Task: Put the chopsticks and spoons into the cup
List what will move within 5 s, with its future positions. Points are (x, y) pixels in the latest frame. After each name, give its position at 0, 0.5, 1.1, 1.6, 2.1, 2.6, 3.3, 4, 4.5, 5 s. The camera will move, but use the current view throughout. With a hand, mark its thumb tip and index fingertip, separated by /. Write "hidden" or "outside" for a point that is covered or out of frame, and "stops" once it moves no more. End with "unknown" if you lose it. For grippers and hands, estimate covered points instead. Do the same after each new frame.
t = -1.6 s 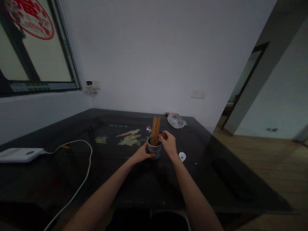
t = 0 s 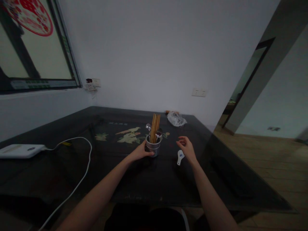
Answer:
white ceramic spoon: (180, 157) (180, 157) (180, 157) (180, 157) (180, 157) (182, 157) (183, 159) (184, 166) (147, 130) (148, 130)
left hand: (154, 154)/(152, 140) (154, 152)/(151, 139) (151, 140)/(147, 132) (145, 135)/(147, 133) (183, 153)/(183, 149) (179, 151)/(176, 151) (180, 156)/(175, 156) (178, 159)/(175, 161) (143, 127)/(142, 130) (143, 127)/(144, 129)
right hand: (177, 141)/(179, 139) (178, 142)/(179, 140) (179, 141)/(179, 140) (182, 141)/(181, 141) (185, 144)/(183, 145) (184, 149)/(185, 150) (183, 152)/(185, 152) (185, 145)/(183, 150) (165, 156)/(162, 149) (158, 158)/(160, 145)

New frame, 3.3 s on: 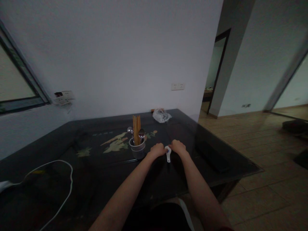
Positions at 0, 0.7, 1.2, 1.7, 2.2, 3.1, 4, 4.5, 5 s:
white ceramic spoon: (168, 153) (163, 160) (122, 134) (122, 134) (128, 137) (131, 142) stops
left hand: (167, 150)/(164, 152) (163, 154)/(161, 157) (123, 131)/(123, 135) (123, 132)/(124, 133) (131, 135)/(131, 138) (133, 140)/(132, 139) (131, 140)/(133, 140) (134, 141)/(136, 141) (138, 142)/(140, 142)
right hand: (169, 146)/(172, 145) (170, 139)/(170, 143) (153, 154)/(149, 148) (146, 158)/(146, 145) (136, 157)/(140, 144) (137, 156)/(141, 144) (138, 156)/(141, 145) (138, 156)/(141, 145) (143, 154)/(146, 143)

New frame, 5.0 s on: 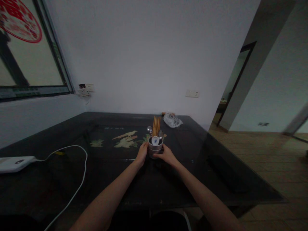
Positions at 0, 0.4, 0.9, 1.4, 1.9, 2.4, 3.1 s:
metal utensil cup: (155, 148) (160, 148) (170, 148) (181, 147) (184, 147) stops
left hand: (150, 143)/(151, 143) (155, 146)/(156, 144) (163, 156)/(166, 146) (176, 155)/(177, 144) (178, 158)/(179, 146) stops
right hand: (154, 156)/(157, 145) (159, 156)/(161, 146) (169, 156)/(171, 146) (181, 153)/(182, 145) (184, 152)/(185, 144) stops

